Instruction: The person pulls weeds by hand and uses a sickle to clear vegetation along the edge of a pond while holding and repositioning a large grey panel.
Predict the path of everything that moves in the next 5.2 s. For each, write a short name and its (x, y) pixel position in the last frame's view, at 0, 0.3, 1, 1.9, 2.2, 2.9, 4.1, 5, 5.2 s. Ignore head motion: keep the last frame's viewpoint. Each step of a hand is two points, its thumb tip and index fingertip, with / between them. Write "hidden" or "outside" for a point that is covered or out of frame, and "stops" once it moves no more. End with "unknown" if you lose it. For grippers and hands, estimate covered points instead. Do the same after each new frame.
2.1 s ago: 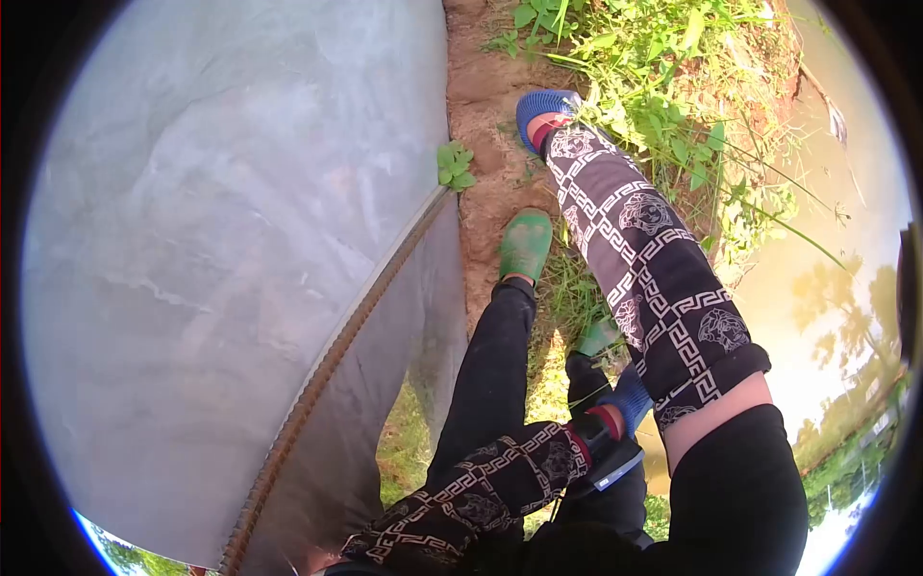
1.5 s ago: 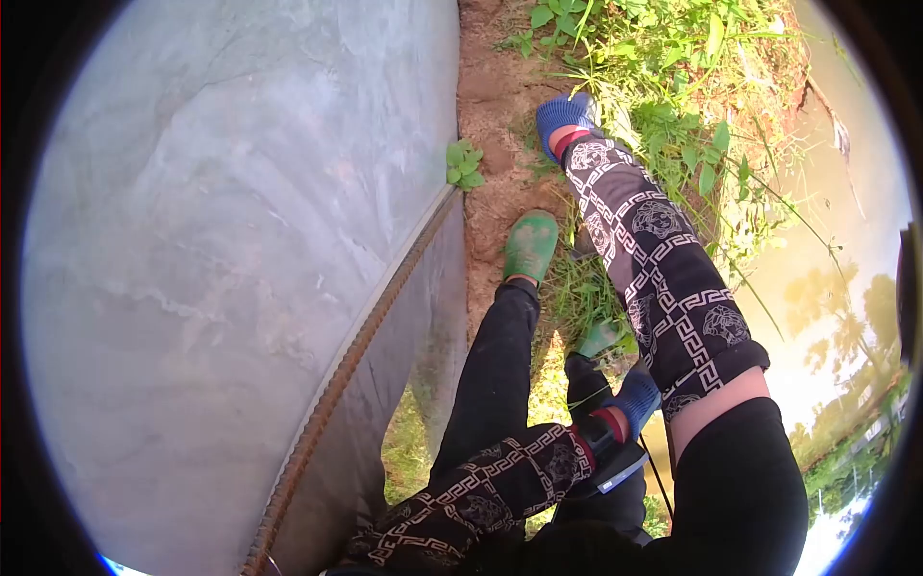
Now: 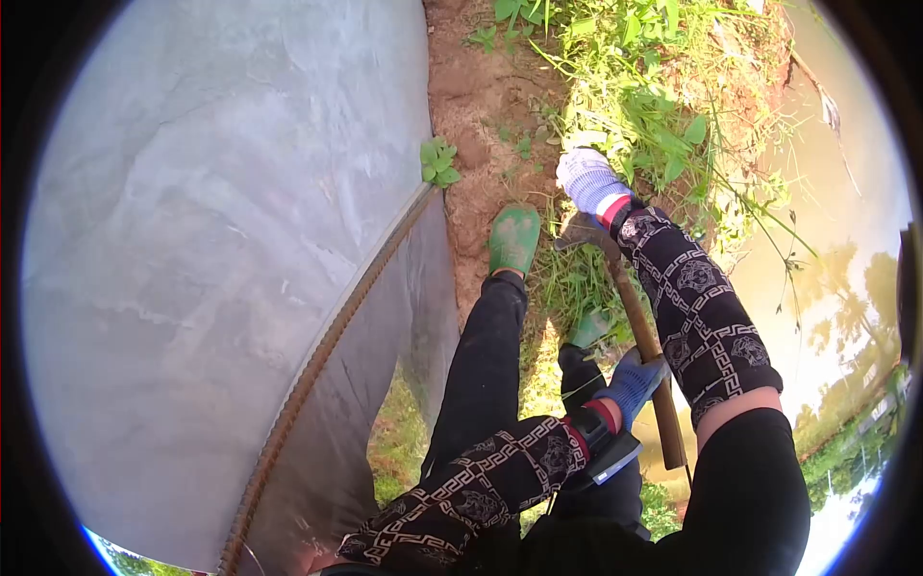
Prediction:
wooden-handled sickle: (633, 310) (620, 292) (589, 252) (616, 287) (631, 306) (639, 325) (666, 353) (680, 272) (651, 253)
left hand: (661, 356)/(663, 356) (662, 359)/(663, 356) (640, 350)/(657, 346) (641, 349)/(661, 348) (659, 358)/(658, 363) (663, 360)/(658, 365) (662, 390)/(654, 386) (602, 226)/(608, 201) (584, 153)/(576, 133)
right hand: (567, 171)/(568, 165) (544, 119)/(547, 118) (529, 122)/(551, 125) (546, 130)/(554, 135) (571, 123)/(567, 118) (634, 119)/(634, 109) (677, 449)/(684, 442) (655, 369)/(656, 367) (645, 359)/(649, 353)

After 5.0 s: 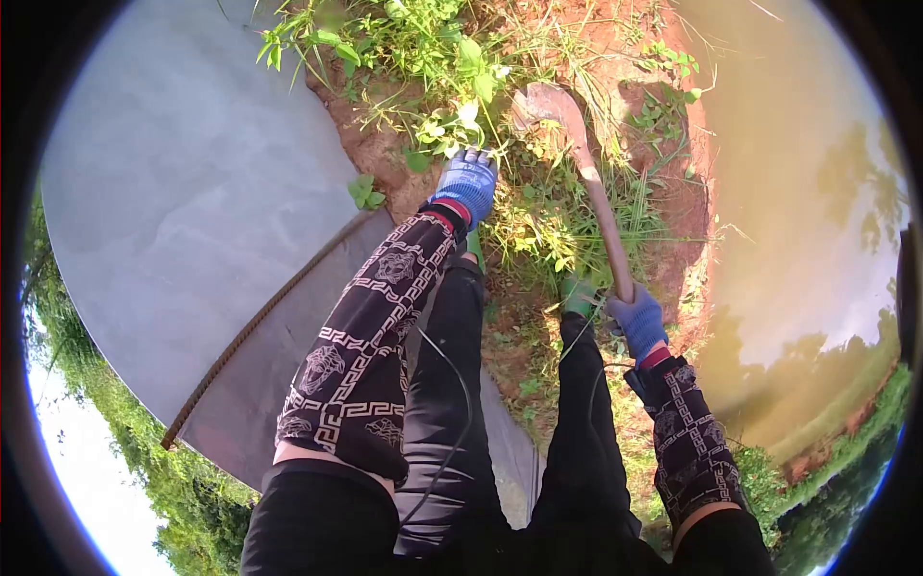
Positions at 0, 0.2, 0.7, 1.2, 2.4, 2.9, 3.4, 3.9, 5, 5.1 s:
wooden-handled sickle: (596, 190) (567, 187) (475, 104) (514, 135) (609, 174) (597, 175) (569, 132) (529, 148) (536, 27) (511, 32)
bunch of green weeds: hidden hidden hidden hidden (411, 105) (464, 94) (427, 60) (415, 76) (368, 74) (368, 74)
left hand: (490, 184)/(488, 160) (452, 134)/(444, 122) (432, 134)/(422, 144) (435, 138)/(424, 144) (413, 120)/(412, 127) (488, 132)/(480, 130) (449, 77)/(445, 74) (445, 103)/(440, 103) (405, 76)/(400, 73) (406, 77)/(402, 74)
right hand: (610, 297)/(617, 296) (603, 293)/(612, 286) (556, 200)/(570, 197) (590, 238)/(601, 233) (614, 279)/(621, 282) (606, 269)/(612, 276) (583, 223)/(592, 228) (544, 233)/(553, 238) (513, 90)/(516, 98) (506, 113)/(513, 119)

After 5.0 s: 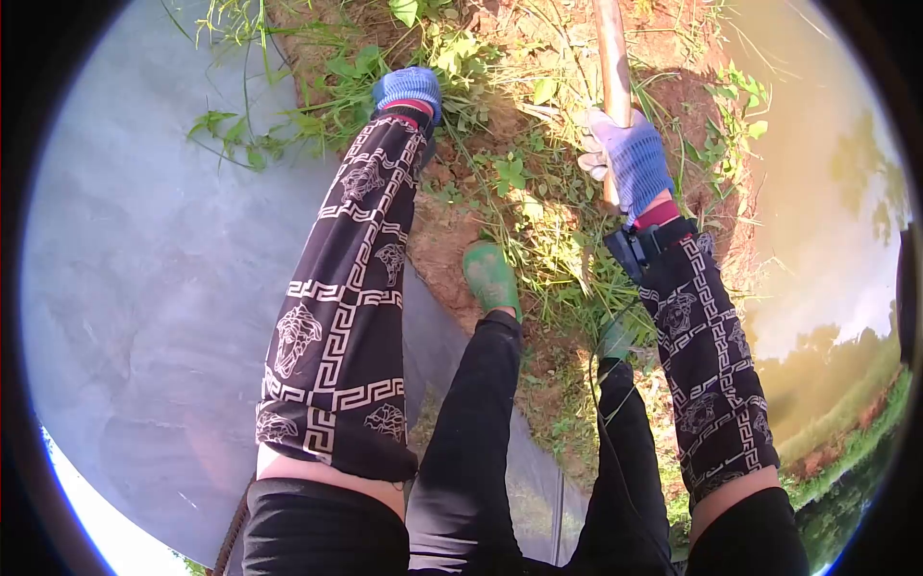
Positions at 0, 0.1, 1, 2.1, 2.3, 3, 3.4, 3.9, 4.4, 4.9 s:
wooden-handled sickle: (611, 43) (573, 45) (606, 232) (782, 404) (750, 441) (789, 496) outside (754, 572) hidden hidden
bunch of green weeds: (378, 94) (378, 94) (447, 214) (306, 536) outside hidden hidden hidden hidden hidden
left hand: (426, 95)/(419, 91) (427, 97)/(421, 92) (486, 212)/(470, 203) (297, 554)/(309, 513) outside (289, 562)/(293, 541) (185, 575)/(157, 537) (165, 535)/(153, 498) (106, 450)/(91, 413) (97, 476)/(78, 440)
right hand: (580, 129)/(581, 137) (567, 157)/(574, 164) (641, 354)/(650, 352) (745, 505)/(749, 493) (739, 515)/(747, 505) (767, 538)/(773, 528) outside outside outside outside

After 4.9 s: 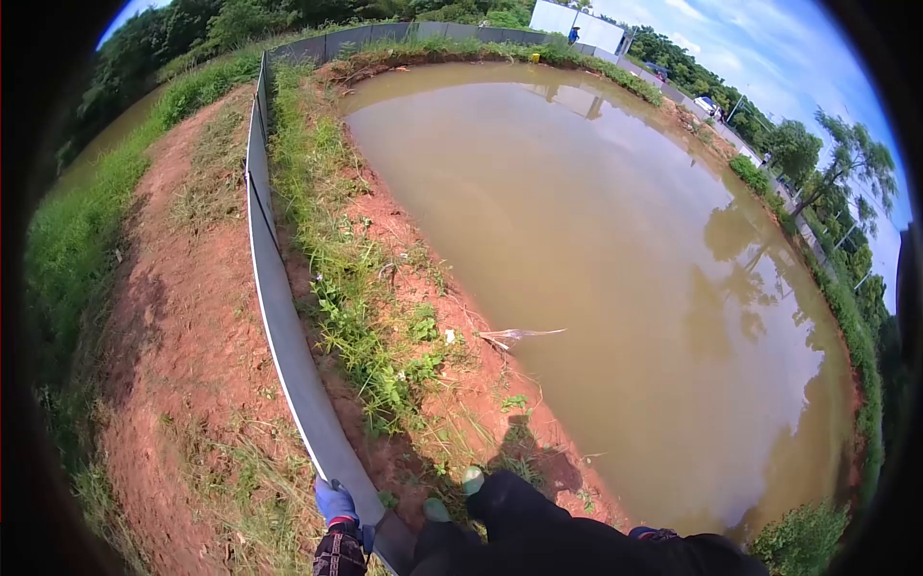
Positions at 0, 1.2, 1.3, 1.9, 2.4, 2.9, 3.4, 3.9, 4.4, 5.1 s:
wooden-handled sickle: hidden (527, 459) (529, 461) (525, 462) (503, 437) (488, 413) (482, 393) (463, 385) (473, 378) (485, 356)
left hand: (337, 483)/(323, 473) (337, 477)/(327, 477) (336, 479)/(325, 478) (338, 478)/(328, 476) (338, 477)/(325, 475) (339, 481)/(326, 476) (339, 485)/(326, 483) (340, 489)/(324, 484) (338, 493)/(326, 488) (420, 405)/(418, 403)
right hand: (617, 538)/(626, 538) (565, 482)/(573, 485) (562, 483)/(571, 486) (561, 489)/(569, 490) (539, 458)/(547, 460) (521, 431)/(528, 432) (508, 398)/(512, 397) (484, 388)/(488, 388) (495, 375)/(499, 376) (501, 379)/(505, 386)

